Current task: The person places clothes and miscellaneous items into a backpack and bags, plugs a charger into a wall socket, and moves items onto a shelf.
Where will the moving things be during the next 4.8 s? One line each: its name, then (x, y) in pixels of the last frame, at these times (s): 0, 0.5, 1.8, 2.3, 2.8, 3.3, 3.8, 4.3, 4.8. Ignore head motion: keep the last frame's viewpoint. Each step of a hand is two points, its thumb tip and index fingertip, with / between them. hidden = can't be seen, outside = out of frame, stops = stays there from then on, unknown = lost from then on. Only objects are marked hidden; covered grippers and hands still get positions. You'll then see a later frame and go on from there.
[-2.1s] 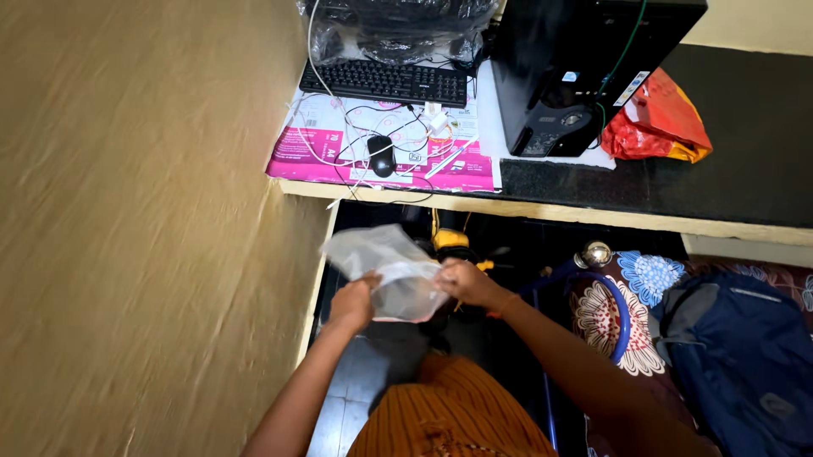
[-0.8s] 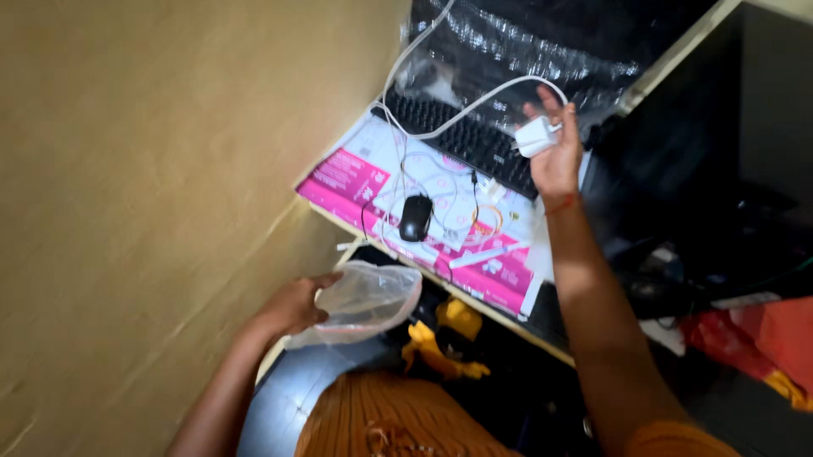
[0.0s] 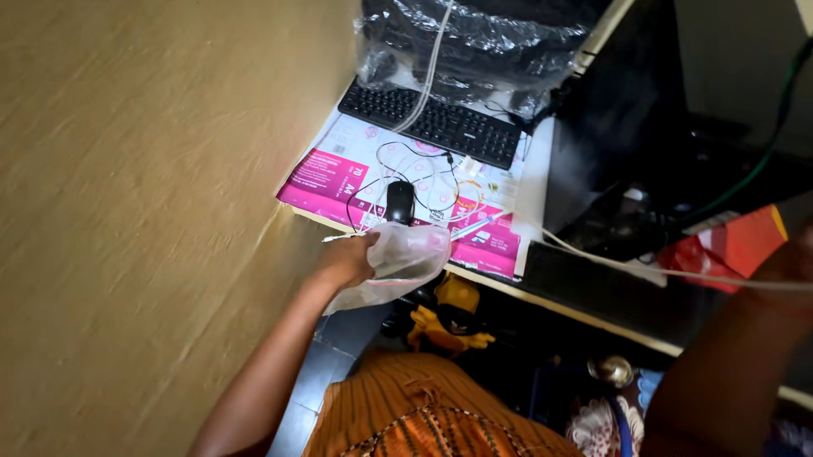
clear plastic zip bag: (400, 264) (389, 289) (345, 275) (342, 297) (356, 304) (356, 320) (286, 299) (365, 289) (352, 269)
white charger with cable: (750, 283) (454, 192) (450, 325) (477, 364) (369, 322) (283, 317) (341, 303) (334, 283) (328, 264)
white charger with cable: (469, 168) (469, 168) (469, 168) (469, 168) (469, 168) (469, 168) (469, 168) (469, 168) (443, 165)
left hand: (369, 275)/(375, 234) (346, 304)/(358, 260) (313, 304)/(307, 244) (313, 319)/(315, 263) (323, 330)/(325, 269) (335, 324)/(339, 280) (349, 312)/(337, 258) (351, 301)/(354, 245) (327, 290)/(319, 245)
right hand: (811, 175)/(791, 195) (437, 196)/(458, 178) (491, 287)/(484, 287) (479, 277)/(479, 272) (403, 265)/(421, 264) (302, 295)/(321, 292) (348, 316)/(344, 295) (362, 303)/(363, 296) (444, 180)/(445, 166)

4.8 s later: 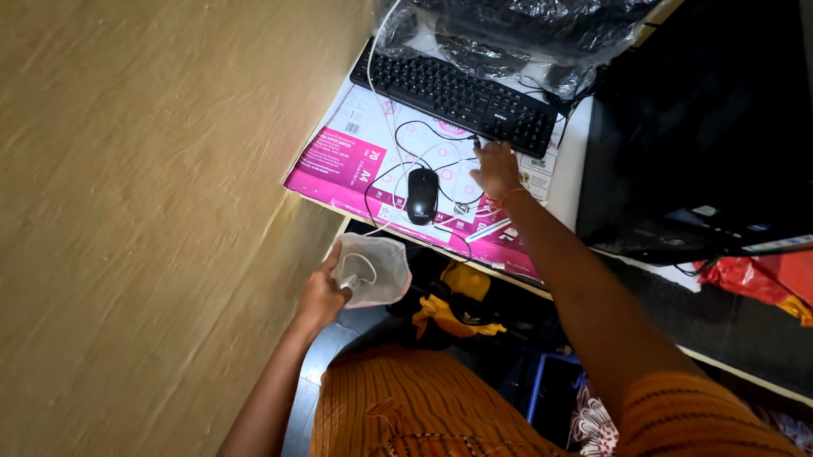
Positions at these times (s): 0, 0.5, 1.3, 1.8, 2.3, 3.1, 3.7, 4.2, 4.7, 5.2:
clear plastic zip bag: (373, 269) (367, 267) (370, 290) (380, 296) (395, 306) (374, 350) (377, 340) (377, 335) (367, 306) (346, 281)
white charger with cable: (354, 274) (358, 280) (358, 301) (365, 308) (376, 309) hidden hidden hidden hidden hidden
white charger with cable: (470, 154) (444, 148) (494, 160) (668, 4) (533, 159) (381, 334) (373, 340) (365, 322) (351, 309) (337, 297)
left hand: (347, 292)/(337, 241) (342, 299)/(329, 248) (342, 320)/(330, 267) (353, 323)/(346, 271) (369, 329)/(363, 271) (362, 370)/(375, 301) (363, 347)/(374, 284) (379, 347)/(383, 298) (360, 321)/(342, 259) (335, 300)/(306, 254)
right hand: (471, 167)/(474, 151) (443, 155)/(440, 151) (482, 167)/(501, 151) (615, 38)/(658, 7) unknown

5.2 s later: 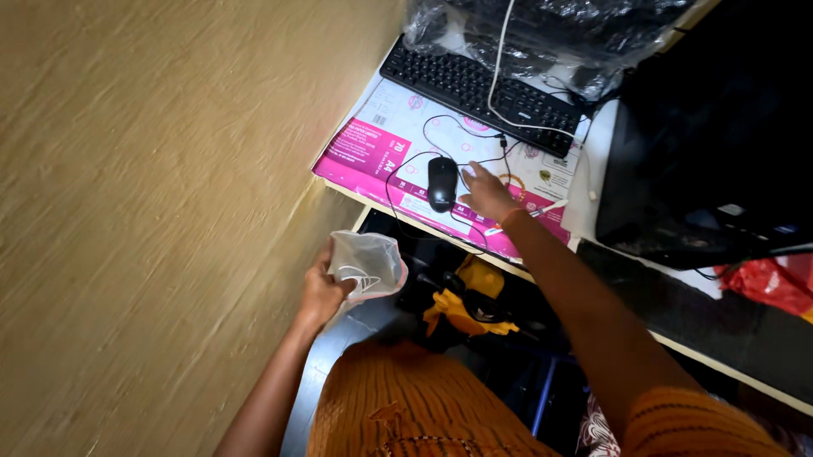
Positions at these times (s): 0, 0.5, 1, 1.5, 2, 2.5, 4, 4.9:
clear plastic zip bag: (367, 267) (364, 265) (368, 263) (357, 280) (344, 280) (334, 308) (365, 291) (383, 71)
white charger with cable: (360, 279) (366, 272) (360, 277) (356, 293) (340, 289) hidden (363, 288) hidden
thin black cable: (457, 127) (457, 127) (459, 132) (451, 129) (471, 141) (339, 306) (364, 284) (371, 100)
white and blue pen: (533, 215) (533, 215) (533, 215) (533, 215) (533, 215) (533, 215) (533, 215) (503, 206)
left hand: (356, 284)/(330, 239) (351, 282)/(324, 239) (352, 281)/(330, 238) (337, 306)/(316, 259) (329, 303)/(311, 252) (344, 305)/(327, 244) (348, 293)/(351, 247) (338, 30)/outside
right hand: (462, 194)/(466, 164) (478, 154)/(484, 153) (495, 155)/(502, 155) (444, 148)/(453, 135) (491, 88)/(491, 83) (348, 279)/(349, 275) (540, 230)/(534, 209) (526, 222)/(520, 209)

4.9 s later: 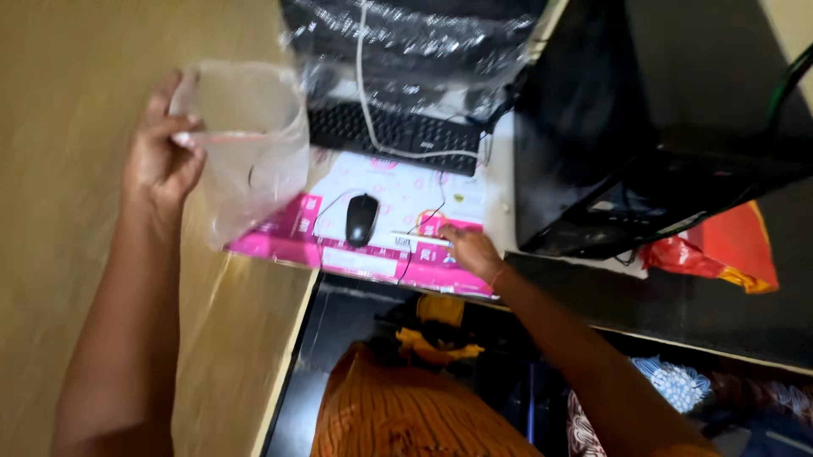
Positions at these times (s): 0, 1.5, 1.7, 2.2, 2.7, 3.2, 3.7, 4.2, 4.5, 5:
clear plastic zip bag: (252, 146) (313, 156) (303, 148) (294, 146) (294, 146) (294, 146) (294, 146) (294, 146) (294, 146) (306, 141)
white charger with cable: hidden (320, 156) (314, 152) (293, 138) (250, 110) (250, 110) (250, 110) hidden hidden hidden
white and blue pen: (423, 239) (483, 154) (488, 147) outside hidden outside outside outside outside (400, 132)
long white charging cable: (361, 83) (375, 40) (366, 7) outside outside outside outside outside (224, 41) (304, 13)
left hand: (187, 122)/(174, 72) (269, 157)/(277, 138) (278, 149)/(281, 127) (359, 140)/(373, 74) outside outside outside outside (256, 131)/(237, 104) (301, 153)/(283, 134)
right hand: (454, 246)/(445, 234) (486, 185)/(502, 181) (493, 175)/(501, 180) outside outside outside outside outside (413, 3)/(400, 16) (392, 152)/(401, 159)

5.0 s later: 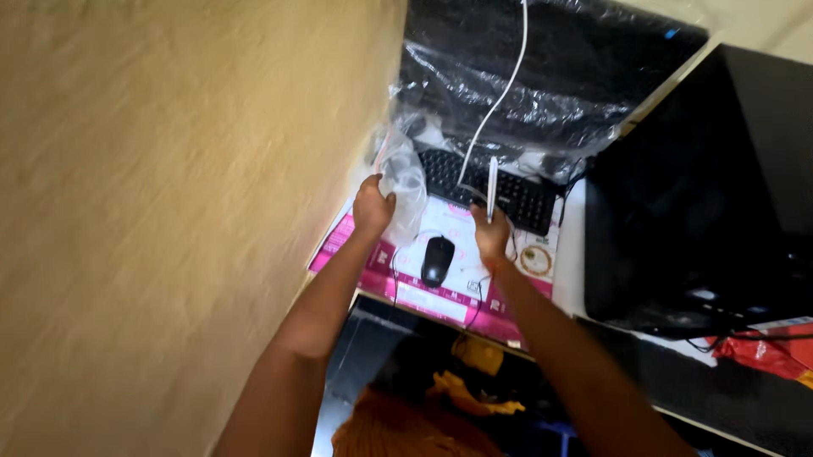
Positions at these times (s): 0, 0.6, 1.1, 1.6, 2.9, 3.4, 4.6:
clear plastic zip bag: (401, 184) (391, 191) (368, 196) (360, 179) (369, 204) stops
white and blue pen: (492, 190) (546, 238) (533, 234) stops
long white charging cable: (495, 108) (438, 92) (438, 92) (438, 92) (438, 92) (518, 21) (490, 26)
left hand: (393, 194)/(380, 174) (381, 156)/(380, 152) (387, 149)/(396, 143) (332, 161)/(342, 138) (406, 193)/(370, 154) (510, 98)/(510, 123) outside
right hand: (475, 206)/(479, 212) (546, 258)/(551, 264) (428, 179)/(420, 154) (399, 112)/(393, 106) (439, 210)/(444, 197) (474, 168)/(466, 170) outside

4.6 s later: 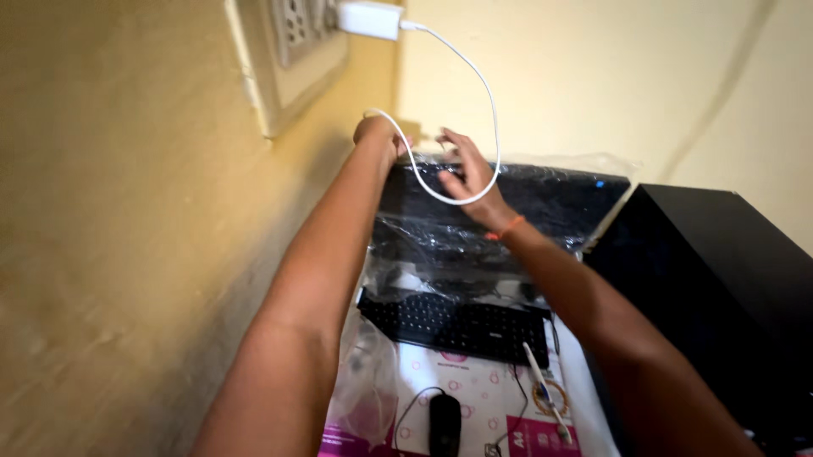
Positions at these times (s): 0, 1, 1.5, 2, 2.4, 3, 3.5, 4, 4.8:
white and blue pen: (544, 387) (544, 387) (544, 387) (544, 387) (542, 388) outside outside outside outside
orange beaded bangle: (549, 397) (549, 397) (549, 397) (549, 397) (549, 397) outside outside outside outside
long white charging cable: (451, 201) (374, 142) (385, 131) hidden hidden hidden hidden hidden hidden
left hand: (383, 121)/(389, 124) (354, 163)/(350, 143) (381, 160)/(377, 148) (403, 231)/(370, 213) (487, 421)/(483, 395) outside outside outside outside
right hand: (437, 177)/(443, 133) (356, 162)/(361, 155) (355, 191)/(356, 177) (469, 349)/(469, 335) (545, 427)/(556, 410) outside outside outside outside

